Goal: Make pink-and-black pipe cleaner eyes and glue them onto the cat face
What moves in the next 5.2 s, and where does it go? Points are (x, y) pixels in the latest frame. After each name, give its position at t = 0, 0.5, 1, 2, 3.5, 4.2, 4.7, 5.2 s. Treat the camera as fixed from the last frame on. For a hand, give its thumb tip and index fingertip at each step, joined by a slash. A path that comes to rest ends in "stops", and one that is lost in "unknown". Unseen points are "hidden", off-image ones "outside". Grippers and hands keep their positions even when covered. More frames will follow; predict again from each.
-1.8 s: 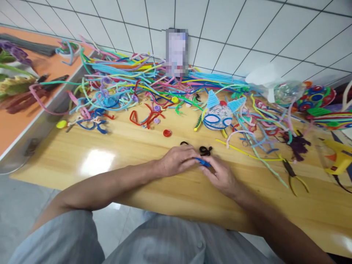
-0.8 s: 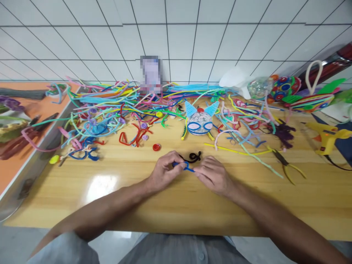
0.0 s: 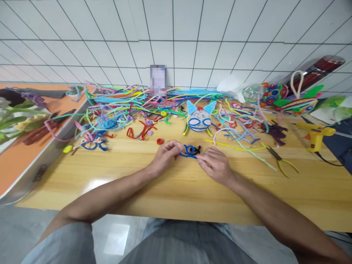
dark blue pipe cleaner: (188, 154) (187, 149) (180, 149) (191, 154) hidden (107, 136) (99, 135) (99, 135)
left hand: (185, 145)/(182, 151) (183, 144)/(183, 147) (171, 124)/(171, 127) (183, 156)/(181, 158) (115, 134)/(114, 133) (113, 134)/(114, 133) (127, 101)/(129, 101) (130, 95)/(128, 86)
right hand: (198, 158)/(193, 159) (200, 156)/(195, 156) (199, 155)/(195, 155) (207, 153)/(201, 153) (196, 155)/(193, 158) (195, 155)/(193, 158) (198, 153)/(196, 156) (198, 152)/(195, 155)

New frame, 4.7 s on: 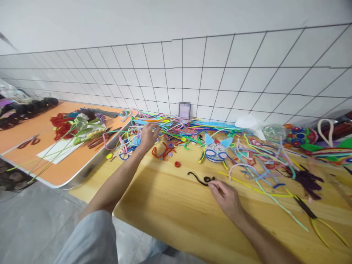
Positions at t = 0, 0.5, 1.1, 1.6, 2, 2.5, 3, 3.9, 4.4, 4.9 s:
cream pipe cleaner: hidden hidden hidden hidden hidden hidden hidden (177, 126) (179, 126) (184, 117)
left hand: (158, 127)/(159, 126) (160, 121)/(159, 114) (161, 125)/(164, 122) (161, 121)/(163, 122) (161, 123)/(164, 121) (162, 125)/(163, 123) (161, 124)/(162, 119) (159, 123)/(161, 122) (162, 122)/(162, 122) (157, 121)/(158, 121)
right hand: (211, 184)/(208, 187) (211, 184)/(208, 185) (235, 124)/(236, 127) (194, 116)/(196, 118) (181, 116)/(183, 116) (206, 122)/(208, 122) (206, 123)/(207, 120) (183, 117)/(183, 117) (188, 116)/(188, 115) (192, 119)/(193, 118)

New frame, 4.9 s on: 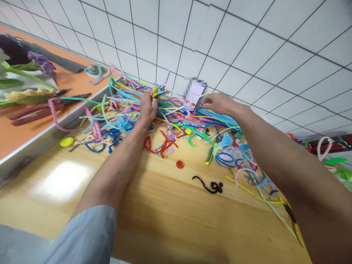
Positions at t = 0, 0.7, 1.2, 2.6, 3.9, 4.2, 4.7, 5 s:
fluffy pink pipe cleaner: hidden hidden hidden hidden (207, 123) (207, 123) (205, 121) (212, 104)
bunch of multicolored pipe cleaners: (153, 94) (151, 89) (150, 87) (156, 99) (149, 97) stops
cream pipe cleaner: (193, 101) (190, 95) (187, 94) (178, 108) hidden hidden hidden hidden
thin light pink pipe cleaner: hidden hidden hidden hidden (174, 82) (172, 73) hidden hidden
left hand: (154, 98)/(155, 97) (152, 91)/(151, 92) (153, 89)/(151, 90) (159, 102)/(161, 97) (172, 93)/(173, 95) (183, 100)/(182, 104) (168, 105)/(168, 106) (171, 106)/(168, 101)
right hand: (204, 106)/(204, 105) (194, 112)/(191, 112) (189, 115)/(187, 114) (184, 114)/(185, 116) (195, 91)/(199, 97) (192, 97)/(193, 99) (207, 120)/(206, 120) (218, 100)/(218, 103)

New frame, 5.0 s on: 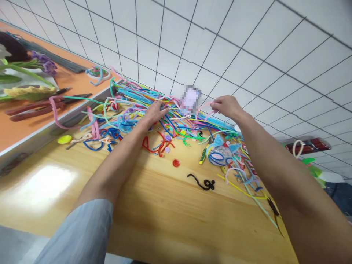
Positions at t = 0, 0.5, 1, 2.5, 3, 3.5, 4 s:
fluffy pink pipe cleaner: (206, 109) (238, 135) (233, 208) (232, 240) (233, 228) (236, 235) (234, 237)
left hand: (168, 109)/(166, 104) (165, 85)/(164, 92) (224, 209)/(210, 210) (212, 216)/(200, 213) (213, 210)/(204, 209) (217, 201)/(205, 202) (220, 200)/(206, 197)
right hand: (211, 106)/(210, 109) (244, 134)/(238, 141) (234, 208)/(228, 215) (211, 204)/(207, 208) (216, 196)/(213, 195) (215, 196)/(216, 200) (216, 196)/(215, 200)

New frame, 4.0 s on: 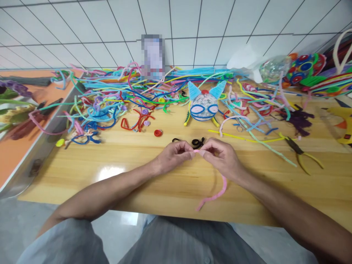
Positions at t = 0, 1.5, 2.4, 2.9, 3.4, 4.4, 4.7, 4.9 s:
fluffy pink pipe cleaner: (224, 185) (212, 193) (210, 195) (210, 196) (188, 190) (194, 197) (196, 197) (182, 181)
left hand: (199, 153)/(191, 155) (194, 160)/(190, 162) (195, 161)/(190, 161) (194, 165)/(187, 164) (192, 157)/(188, 157) (193, 158)/(191, 160) (193, 155)/(190, 158) (196, 151)/(190, 153)
right hand: (201, 151)/(201, 155) (197, 156)/(198, 160) (198, 156)/(199, 161) (196, 158)/(197, 163) (193, 156)/(193, 159) (196, 159)/(197, 164) (195, 157)/(195, 161) (193, 152)/(195, 157)

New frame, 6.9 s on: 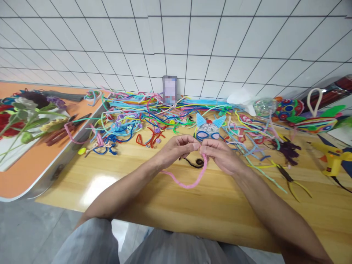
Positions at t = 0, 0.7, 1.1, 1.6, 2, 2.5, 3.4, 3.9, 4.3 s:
fluffy pink pipe cleaner: (194, 185) (192, 189) (194, 185) (186, 175) (187, 177) (188, 183) (187, 171) (187, 182) (186, 166)
left hand: (202, 145)/(197, 149) (200, 144)/(195, 148) (203, 148)/(192, 150) (195, 135)/(194, 147) (202, 143)/(194, 147) (202, 143)/(195, 148) (197, 136)/(193, 145) (201, 145)/(194, 148) (199, 138)/(193, 144)

